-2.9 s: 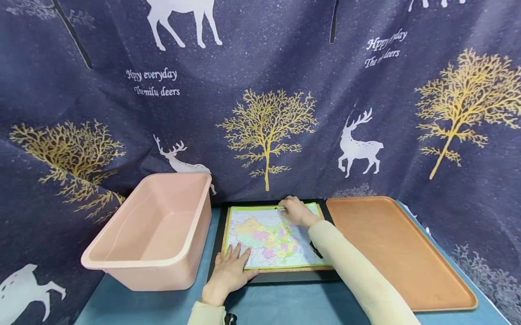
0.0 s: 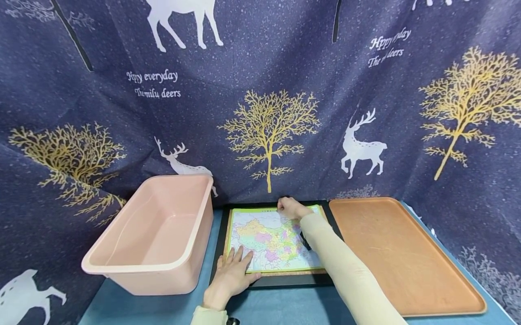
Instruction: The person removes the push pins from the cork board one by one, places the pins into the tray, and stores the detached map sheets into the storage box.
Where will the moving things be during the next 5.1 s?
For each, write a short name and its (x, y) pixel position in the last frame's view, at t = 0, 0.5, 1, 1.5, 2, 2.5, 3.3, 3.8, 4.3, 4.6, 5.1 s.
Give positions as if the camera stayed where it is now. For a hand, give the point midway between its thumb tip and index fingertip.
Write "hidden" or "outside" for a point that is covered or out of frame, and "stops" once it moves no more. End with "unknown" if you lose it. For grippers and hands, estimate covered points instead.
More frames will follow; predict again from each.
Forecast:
small black push pin: hidden hidden hidden hidden (334, 218) (370, 235) hidden hidden hidden hidden hidden
right hand: (279, 211) (279, 210) (286, 209) (304, 212) (336, 220) (372, 235) (388, 241) (389, 244) (387, 244) (386, 245) (384, 239)

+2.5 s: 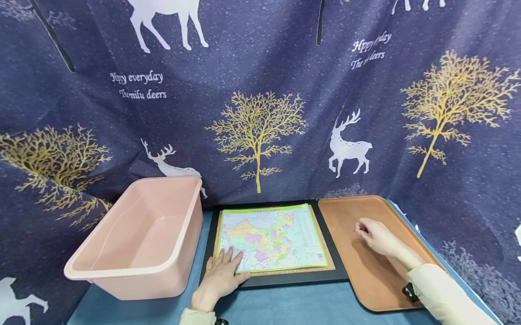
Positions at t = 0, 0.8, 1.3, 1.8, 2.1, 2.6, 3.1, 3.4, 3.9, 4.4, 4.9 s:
small black push pin: (356, 232) hidden hidden hidden hidden hidden hidden hidden (368, 238) stops
right hand: (358, 232) (374, 238) (375, 240) (372, 241) (372, 241) (370, 236) (358, 225) (347, 223) (329, 220) (319, 223) (312, 220)

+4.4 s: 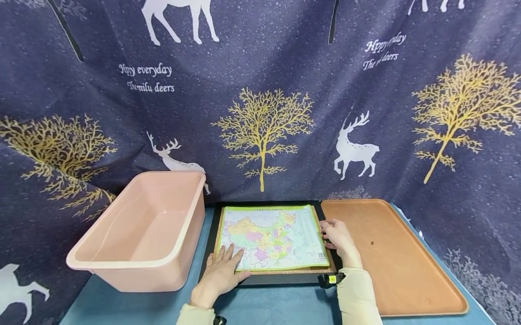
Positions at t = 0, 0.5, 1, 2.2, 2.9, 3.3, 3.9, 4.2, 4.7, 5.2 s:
green-bordered map sheet: (269, 237) (270, 236) (270, 235) (276, 228) (276, 224) (273, 213) (262, 202) (249, 201) (228, 203) (207, 205)
right hand: (322, 224) (315, 221) (314, 220) (322, 214) (327, 210) (327, 207) (320, 202) (310, 201) (293, 202) (263, 191)

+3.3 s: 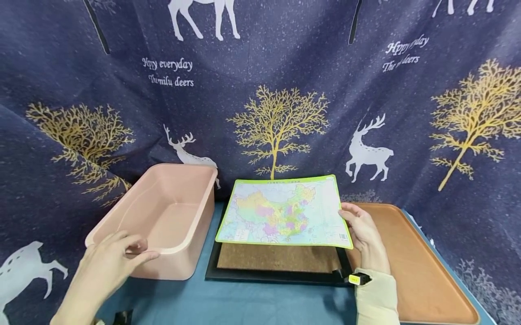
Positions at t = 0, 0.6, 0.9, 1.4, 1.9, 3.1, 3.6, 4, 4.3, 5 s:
green-bordered map sheet: (283, 211) (274, 200) (261, 197) (241, 198) (220, 199) (187, 208) (182, 220) (179, 222) stops
right hand: (338, 209) (331, 203) (322, 201) (304, 201) (275, 189) (220, 180) (207, 187) (203, 190) (199, 194) (209, 205)

